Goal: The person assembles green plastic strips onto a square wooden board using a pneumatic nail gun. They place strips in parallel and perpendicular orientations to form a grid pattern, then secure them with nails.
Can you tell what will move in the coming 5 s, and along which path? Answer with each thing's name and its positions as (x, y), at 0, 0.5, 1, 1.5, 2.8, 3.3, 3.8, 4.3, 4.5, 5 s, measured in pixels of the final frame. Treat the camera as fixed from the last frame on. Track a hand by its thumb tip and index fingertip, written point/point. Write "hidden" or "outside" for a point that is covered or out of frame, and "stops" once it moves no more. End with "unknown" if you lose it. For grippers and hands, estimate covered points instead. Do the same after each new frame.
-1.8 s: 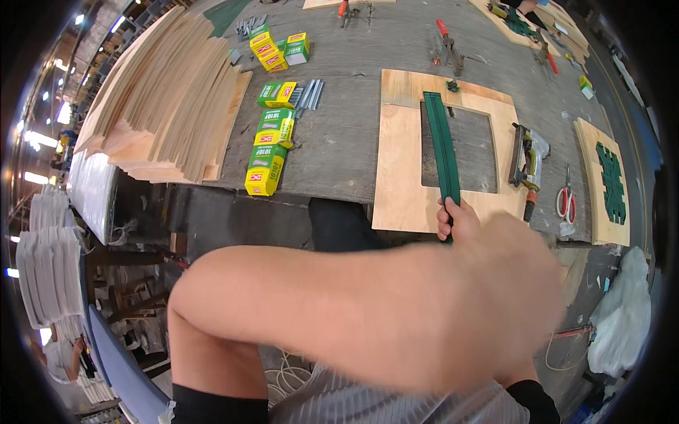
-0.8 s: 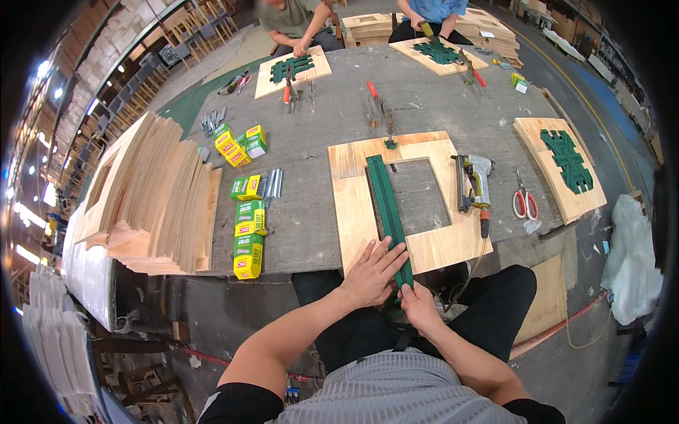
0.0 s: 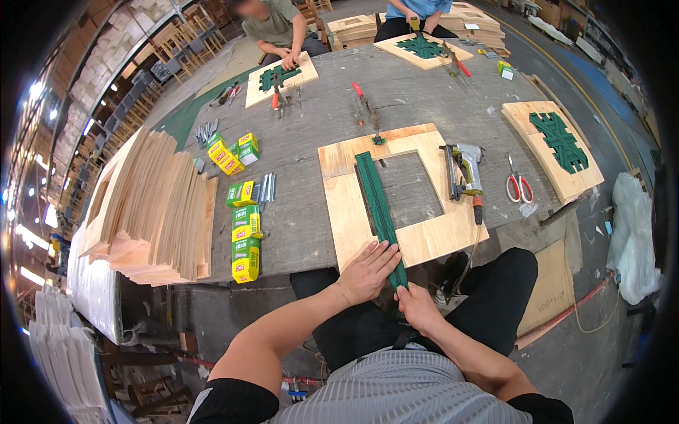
green webbing strip: (377, 204) (375, 203) (378, 206) (374, 214) (385, 200) (386, 198) (387, 197) (390, 197) (378, 195) (370, 191)
grey pneumatic nail gun: (466, 174) (466, 174) (466, 174) (466, 174) (473, 173) (424, 255) (422, 260) (409, 265) (419, 259) (432, 260)
left hand: (386, 276)/(399, 253) (384, 280)/(399, 258) (397, 299)/(387, 283) (402, 290)/(400, 283) (377, 262)/(389, 250) (375, 256)/(391, 246) (378, 259)/(388, 249) (411, 273)/(404, 262) (411, 272)/(404, 263) (384, 234)/(395, 242)
right hand: (399, 287)/(397, 300) (398, 293)/(398, 305) (396, 293)/(393, 291) (395, 304)/(390, 299) (463, 165)/(469, 164) (409, 258)/(410, 253) (402, 265)/(408, 263) (395, 268)/(399, 268) (406, 258)/(411, 258) (419, 257)/(423, 256)

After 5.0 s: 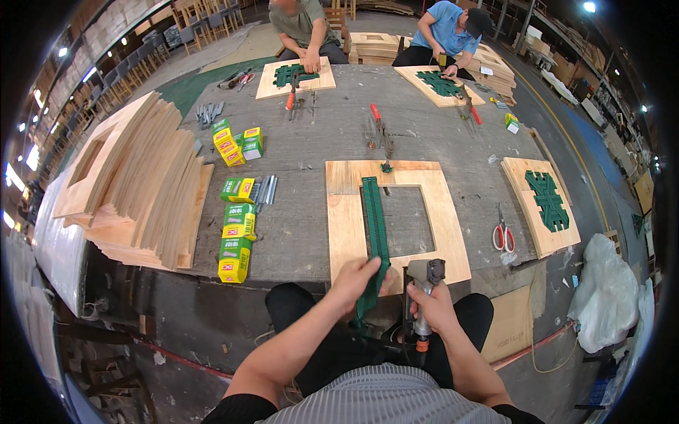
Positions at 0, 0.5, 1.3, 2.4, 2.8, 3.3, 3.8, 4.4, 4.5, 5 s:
green webbing strip: (375, 217) (370, 213) (372, 211) (403, 224) (393, 222) (393, 223) (392, 224) (407, 223) stops
green webbing strip: hidden hidden hidden hidden hidden hidden hidden (361, 280) (354, 292) (344, 297)
grey pneumatic nail gun: (422, 291) (408, 284) (397, 285) (463, 248) (463, 248) (463, 248) (463, 248) (463, 248) (463, 248) (457, 249)
red-handled scissors: (502, 232) (502, 232) (502, 232) (502, 232) (502, 232) (429, 264) (418, 265) (448, 225) (491, 224) (507, 246)
left hand: (381, 261)/(387, 268) (382, 232)/(386, 240) (385, 231)/(389, 240) (383, 290)/(374, 282) (380, 273)/(380, 277) (376, 231)/(380, 243) (375, 235)/(378, 247) (362, 276)/(367, 273) (353, 295)/(360, 290) (343, 295)/(352, 296)
right hand: (410, 287)/(413, 287) (392, 281)/(396, 283) (381, 286)/(387, 285) (477, 227)/(481, 238) (501, 240)/(510, 227) (432, 277)/(433, 257) (417, 274)/(414, 256) (434, 238)/(440, 221) (467, 232)/(477, 221) (453, 245)/(465, 243)

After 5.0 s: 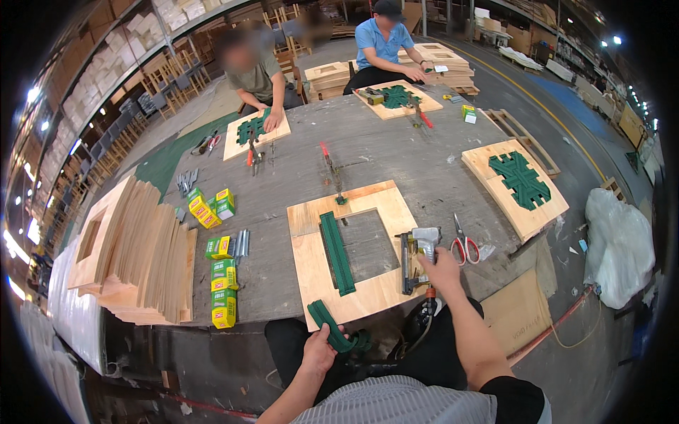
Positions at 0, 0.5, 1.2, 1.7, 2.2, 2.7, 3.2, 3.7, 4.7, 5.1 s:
green webbing strip: (327, 325) (326, 329) (338, 277) (332, 304) (337, 294) (362, 314) (369, 319) (383, 316) (391, 273) (387, 249)
grey pneumatic nail gun: (422, 260) (443, 239) stops
left hand: (324, 324)/(335, 323) (322, 327)/(330, 328) (333, 283)/(343, 269) (316, 279)/(302, 256) (346, 294)/(336, 273) (361, 300)/(361, 305) (366, 302)/(366, 311) (378, 304)/(377, 295) (372, 269)/(365, 254) (375, 247)/(369, 232)
right hand: (425, 256)/(438, 250) (439, 238)/(450, 231) (342, 334)/(337, 314) (333, 328)/(327, 330) (339, 325)/(343, 294) (373, 312)/(370, 295) (381, 306)/(381, 300) (393, 302)/(392, 296) (381, 237)/(380, 235) (375, 206)/(374, 206)

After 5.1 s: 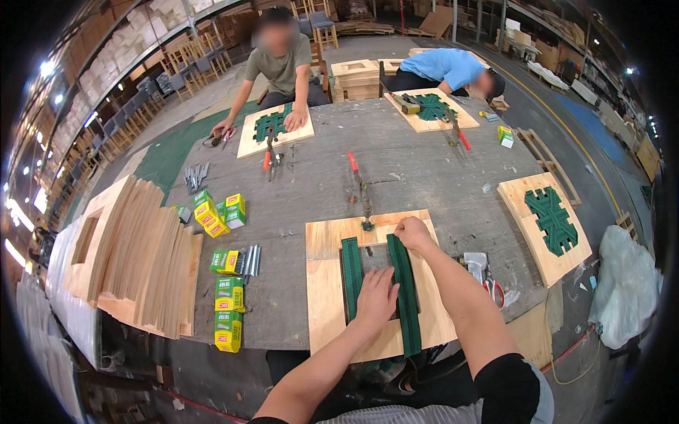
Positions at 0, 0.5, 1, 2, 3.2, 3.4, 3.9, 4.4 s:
grey pneumatic nail gun: (475, 270) (475, 270) (475, 270) (466, 283) (413, 248) (411, 249) (407, 249) (403, 249)
left hand: (394, 285)/(389, 267) (395, 257)/(389, 237) (394, 256)/(389, 235) (393, 256)/(387, 234) (394, 257)/(389, 233) (395, 258)/(390, 233) (392, 256)/(388, 236) (390, 253)/(387, 239)
right hand: (395, 233)/(394, 232) (390, 234)/(393, 232) (389, 234)/(393, 231) (474, 275)/(481, 278) (396, 236)/(403, 230) (395, 238)/(403, 232) (393, 239)/(399, 234) (389, 239)/(394, 235)

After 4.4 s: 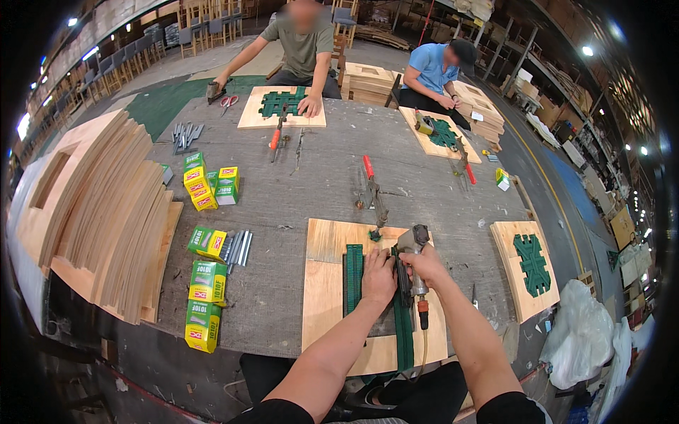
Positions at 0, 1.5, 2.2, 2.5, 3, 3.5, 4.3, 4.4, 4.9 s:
grey pneumatic nail gun: (415, 267) (456, 286) (463, 287) stops
left hand: (395, 268)/(394, 254) (399, 268)/(385, 266) (401, 266)/(399, 270) (406, 347)/(410, 353) (400, 403)/(395, 404) (390, 365)/(411, 344) (385, 363)/(410, 347) stops
right hand: (400, 255)/(404, 252) (461, 270)/(459, 274) (473, 332)/(471, 324) (432, 334)/(420, 334) (399, 339)/(387, 348) (395, 357)/(385, 366) (398, 370)/(389, 380) stops

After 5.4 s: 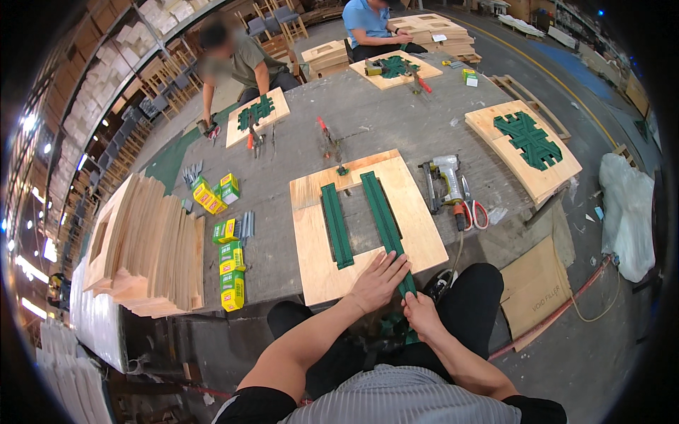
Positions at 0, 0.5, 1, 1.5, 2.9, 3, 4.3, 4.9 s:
grey pneumatic nail gun: (445, 183) (445, 183) (445, 183) (445, 183) (436, 270) (433, 268) (419, 268) (438, 266)
left hand: (394, 285)/(409, 261) (394, 286)/(411, 264) (399, 299)/(396, 294) (416, 285)/(418, 283) (417, 279)/(414, 261) (417, 279)/(414, 261) (415, 277)/(414, 268) (392, 242)/(403, 249)
right hand: (408, 293)/(403, 305) (408, 294)/(405, 308) (406, 290)/(405, 296) (412, 290)/(413, 294) (415, 271)/(420, 265) (413, 271)/(419, 264) (400, 269)/(404, 261) (422, 266)/(427, 261)

